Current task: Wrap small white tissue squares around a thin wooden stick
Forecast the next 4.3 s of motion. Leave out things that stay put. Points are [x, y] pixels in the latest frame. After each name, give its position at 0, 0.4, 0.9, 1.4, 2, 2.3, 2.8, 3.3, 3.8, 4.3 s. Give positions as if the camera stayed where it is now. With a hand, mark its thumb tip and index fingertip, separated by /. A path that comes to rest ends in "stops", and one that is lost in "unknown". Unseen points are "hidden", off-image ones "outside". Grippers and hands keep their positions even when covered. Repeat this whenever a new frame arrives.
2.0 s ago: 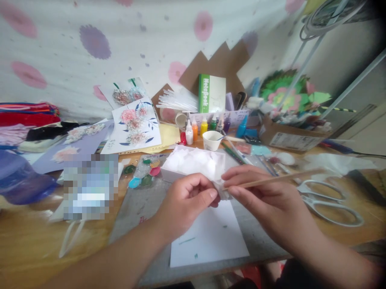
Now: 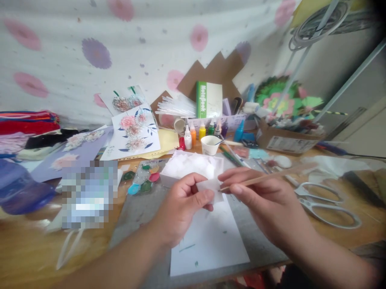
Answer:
thin wooden stick: [267, 177] [272, 190] [273, 196] [275, 197] [276, 195] [285, 191] [275, 199] [258, 168] [247, 154] [258, 165]
layered white tissue square: [211, 190] [207, 196] [207, 196] [207, 196] [209, 195] [213, 198] [213, 193] [210, 185] [213, 229] [213, 229]
left hand: [215, 190]/[213, 191] [212, 190]/[212, 200] [213, 190]/[212, 203] [213, 190]/[212, 203] [216, 190]/[211, 198] [222, 198]/[215, 201] [214, 187]/[214, 205] [207, 189]/[206, 202] [187, 175]/[184, 186] [181, 169]/[180, 158]
right hand: [229, 188]/[229, 193] [232, 196]/[226, 194] [228, 201]/[222, 201] [226, 201]/[218, 200] [224, 197]/[217, 197] [226, 194]/[220, 195] [219, 195]/[211, 196] [224, 177]/[223, 179] [224, 158]/[222, 163] [228, 178]/[228, 183]

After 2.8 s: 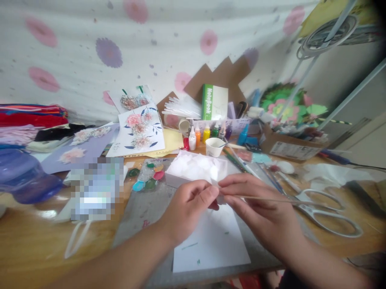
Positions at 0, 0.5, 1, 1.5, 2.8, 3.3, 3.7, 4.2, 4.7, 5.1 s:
thin wooden stick: [280, 201] [263, 171] [251, 158] [263, 169] [257, 181] [267, 181] [261, 191] [262, 195] [267, 194] [277, 195]
layered white tissue square: [218, 193] [215, 186] [216, 230] stops
thin white tissue square: hidden hidden [212, 171] [219, 172] [222, 204] [215, 197] [215, 198] [215, 198] [216, 203] [214, 198]
left hand: [220, 187]/[219, 205] [212, 189]/[211, 201] [192, 174]/[189, 185] [185, 169]/[185, 158] [222, 200]/[218, 199] [224, 199]/[217, 199] [225, 196]/[222, 203] [226, 198]/[221, 205] [226, 205]/[218, 207] [224, 193]/[218, 199]
right hand: [225, 195]/[218, 196] [229, 179]/[229, 180] [229, 160]/[227, 165] [233, 180]/[233, 185] [236, 190]/[232, 191] [238, 192]/[239, 194] [238, 197]/[235, 196] [238, 200]/[232, 199] [232, 198]/[227, 197] [235, 197]/[230, 197]

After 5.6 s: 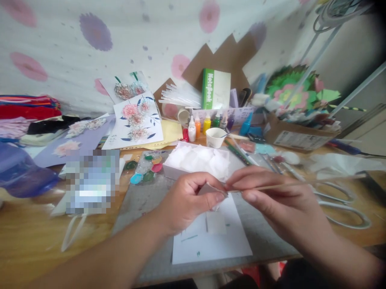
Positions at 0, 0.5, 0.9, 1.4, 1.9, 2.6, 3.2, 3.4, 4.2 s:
thin wooden stick: [280, 186] [290, 188] [295, 192] [306, 198] [295, 191] [262, 188] [272, 176] [274, 172] [258, 168]
thin white tissue square: [213, 193] [213, 195] [214, 196] [216, 198] [218, 198] [214, 195] [216, 189] [218, 184] [214, 183]
left hand: [228, 196]/[223, 199] [229, 198]/[226, 199] [231, 201]/[225, 203] [235, 203]/[223, 204] [231, 202]/[221, 207] [230, 198]/[218, 196] [217, 182]/[210, 179] [210, 179]/[207, 184] [214, 187]/[215, 188]
right hand: [238, 194]/[236, 192] [238, 196]/[235, 196] [239, 200]/[233, 198] [240, 202]/[232, 200] [241, 201]/[233, 201] [232, 195]/[229, 198] [232, 190]/[230, 196] [233, 185]/[231, 190] [223, 178]/[220, 184]

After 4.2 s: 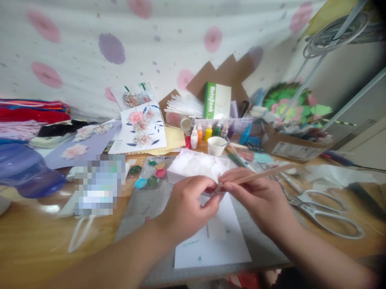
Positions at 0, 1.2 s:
thin wooden stick: [256, 177] [257, 167]
thin white tissue square: [217, 189] [212, 172]
left hand: [216, 193]/[217, 194] [196, 167]/[197, 178]
right hand: [225, 184]/[223, 190] [230, 173]/[228, 178]

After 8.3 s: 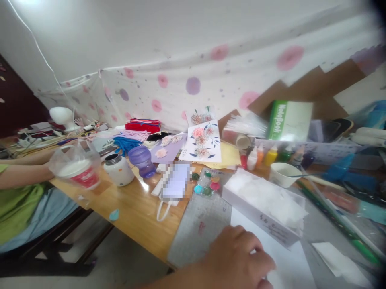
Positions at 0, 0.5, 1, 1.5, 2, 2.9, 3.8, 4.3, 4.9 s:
thin wooden stick: hidden hidden hidden [306, 185] [324, 195] [316, 202] [326, 203] stops
layered white tissue square: hidden hidden [266, 215] [255, 201] [261, 203] [257, 205] [258, 204] [258, 205] [261, 216]
left hand: outside/[266, 270] [284, 286]/[269, 270] [269, 210]/[264, 229] [255, 190]/[258, 210] [264, 203]/[265, 209] [255, 211]/[246, 215] [259, 206]/[257, 210] [257, 211]/[259, 211] [262, 210]/[259, 215]

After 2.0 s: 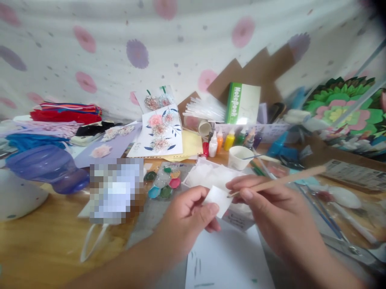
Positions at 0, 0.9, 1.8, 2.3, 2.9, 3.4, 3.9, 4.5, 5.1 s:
thin wooden stick: [276, 183] [271, 195] [281, 196] [280, 199] [282, 197] [277, 188] [276, 195] [272, 195] [274, 192]
layered white tissue square: [218, 201] [214, 207] [214, 207] [215, 207] [219, 219] [211, 215] [217, 215] stops
left hand: [221, 203]/[222, 207] [213, 211]/[203, 220] [217, 206]/[215, 209] [215, 212]/[216, 212] [219, 211]/[216, 218] [212, 205]/[208, 212] [216, 211]/[211, 218] [218, 211]/[212, 218] [220, 210]/[215, 219]
right hand: [239, 192]/[238, 195] [232, 207]/[227, 207] [242, 205]/[238, 206] [236, 204]/[231, 206] [244, 206]/[241, 206] [237, 199]/[235, 196] [233, 208]/[230, 205] [232, 211]/[229, 207] [238, 210]/[232, 209]

